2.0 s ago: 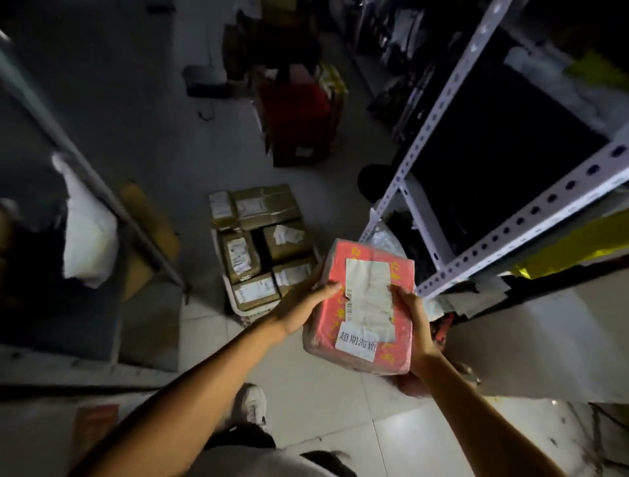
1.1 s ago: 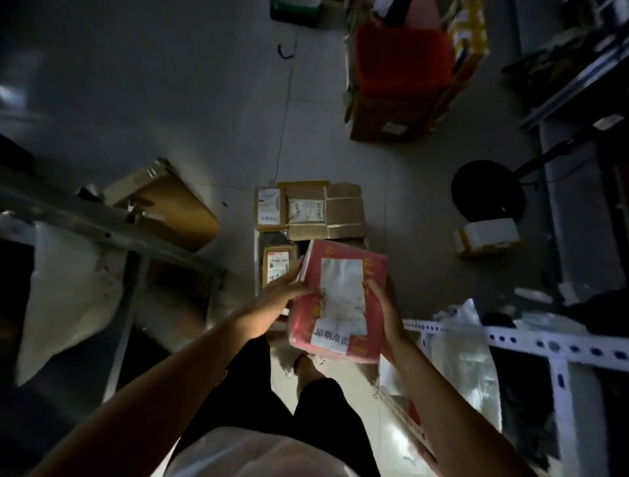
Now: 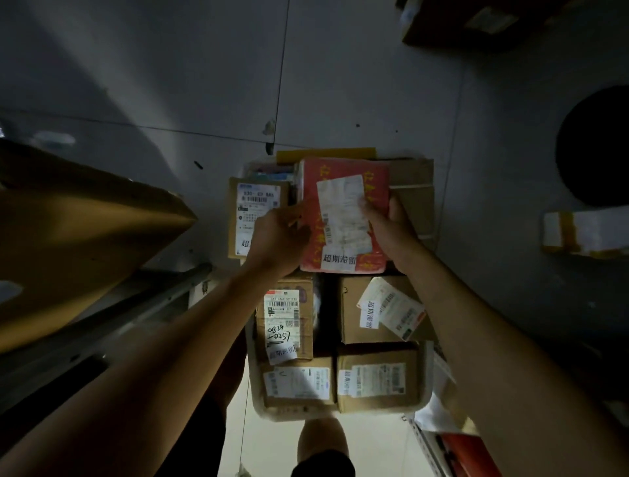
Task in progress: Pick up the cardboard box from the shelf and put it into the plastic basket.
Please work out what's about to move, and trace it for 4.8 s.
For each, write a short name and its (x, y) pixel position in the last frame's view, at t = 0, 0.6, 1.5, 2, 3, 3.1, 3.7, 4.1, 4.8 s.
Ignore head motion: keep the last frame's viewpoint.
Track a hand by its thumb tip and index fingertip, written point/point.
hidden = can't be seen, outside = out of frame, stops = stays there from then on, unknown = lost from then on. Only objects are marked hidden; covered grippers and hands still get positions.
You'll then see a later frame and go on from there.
left hand: (310, 215)/(319, 212) (310, 237)/(322, 216) outside outside unknown
right hand: (356, 197)/(365, 195) (357, 226)/(380, 208) outside outside unknown

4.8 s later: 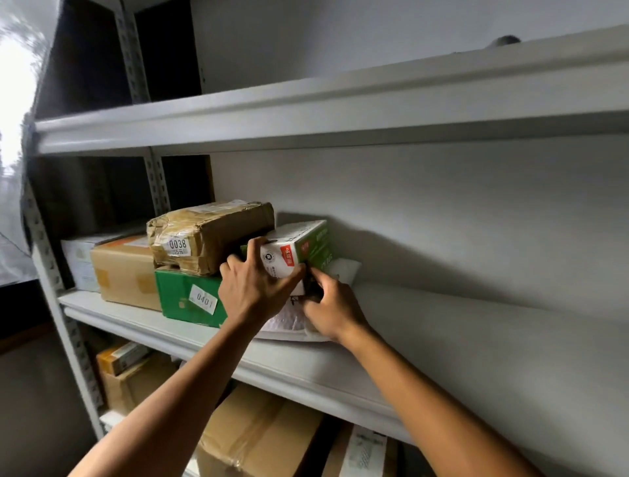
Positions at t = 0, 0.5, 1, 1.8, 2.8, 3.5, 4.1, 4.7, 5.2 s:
green and white biscuit box: (295, 251) (262, 294) outside hidden hidden hidden hidden hidden hidden
left hand: (304, 264)/(264, 245) (211, 337)/(187, 311) outside unknown
right hand: (301, 298)/(302, 265) (296, 297)/(301, 286) outside/(76, 458) unknown

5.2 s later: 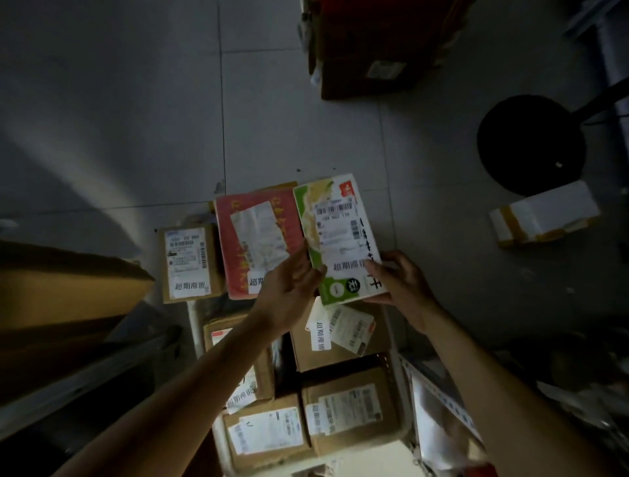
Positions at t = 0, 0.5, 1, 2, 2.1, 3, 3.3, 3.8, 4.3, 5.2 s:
left hand: (325, 269)/(328, 247) (323, 293)/(326, 263) (319, 332)/(324, 292) unknown
right hand: (367, 266)/(371, 261) (350, 269)/(354, 256) (357, 318)/(358, 297) unknown

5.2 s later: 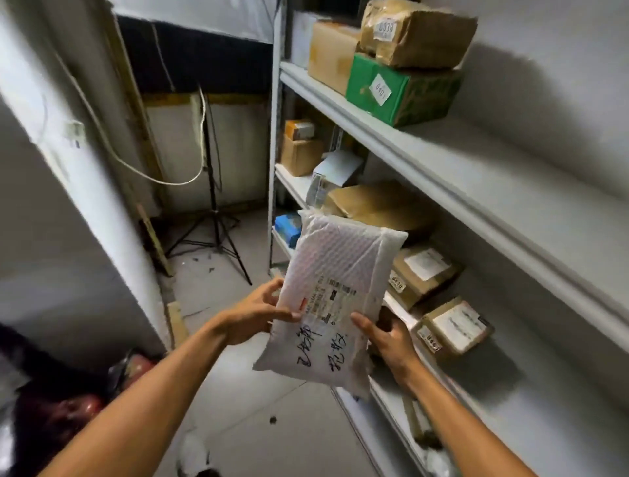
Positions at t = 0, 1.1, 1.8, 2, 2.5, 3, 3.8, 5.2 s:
white bubble mailer: (331, 300) outside outside outside outside outside hidden hidden
left hand: (299, 323)/(300, 286) outside unknown
right hand: (351, 317)/(357, 305) outside outside outside outside outside outside (314, 217)/(316, 209)

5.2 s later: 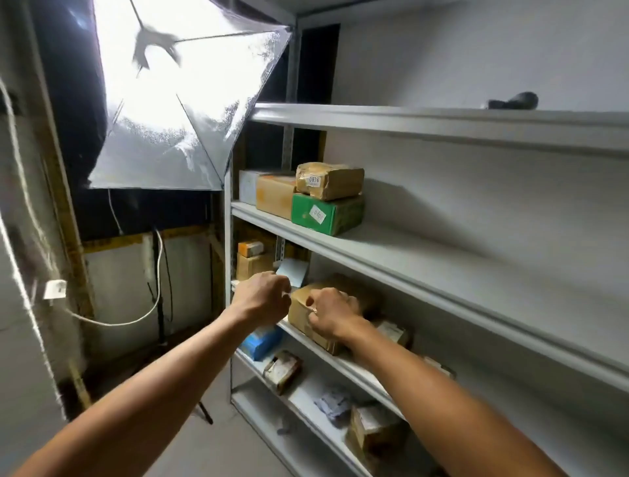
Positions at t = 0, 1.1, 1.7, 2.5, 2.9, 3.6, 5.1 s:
crumpled brown cardboard box labeled 0038: (329, 180) (332, 174) (340, 175) (330, 180) (306, 221) (231, 381) outside
left hand: (288, 291)/(291, 287) (316, 169)/(309, 171) (317, 169)/(319, 184) (337, 218)/(322, 215) (261, 236)/(252, 245) (171, 436)/(171, 437) unknown
right hand: (309, 310)/(307, 304) (315, 204)/(341, 167) (361, 173)/(359, 181) (333, 195)/(354, 203) (328, 237)/(316, 242) (216, 324)/(204, 341) outside

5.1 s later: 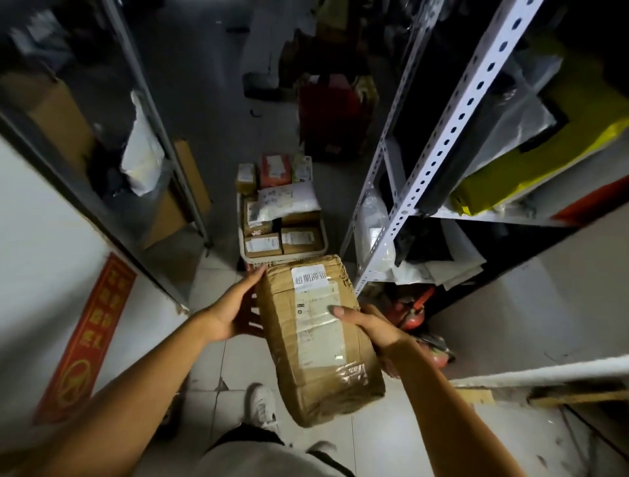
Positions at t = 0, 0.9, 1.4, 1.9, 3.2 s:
crumpled brown cardboard box labeled 0038: (319, 337) (274, 235) (280, 205) (295, 208) (296, 204)
left hand: (268, 267)/(281, 287) (262, 228)/(263, 218) (279, 205)/(282, 204) (294, 208)/(289, 215) (293, 225)/(297, 225)
right hand: (335, 316)/(329, 314) (284, 225)/(288, 241) (290, 218)/(287, 231) (299, 217)/(298, 234) (303, 238)/(310, 243)

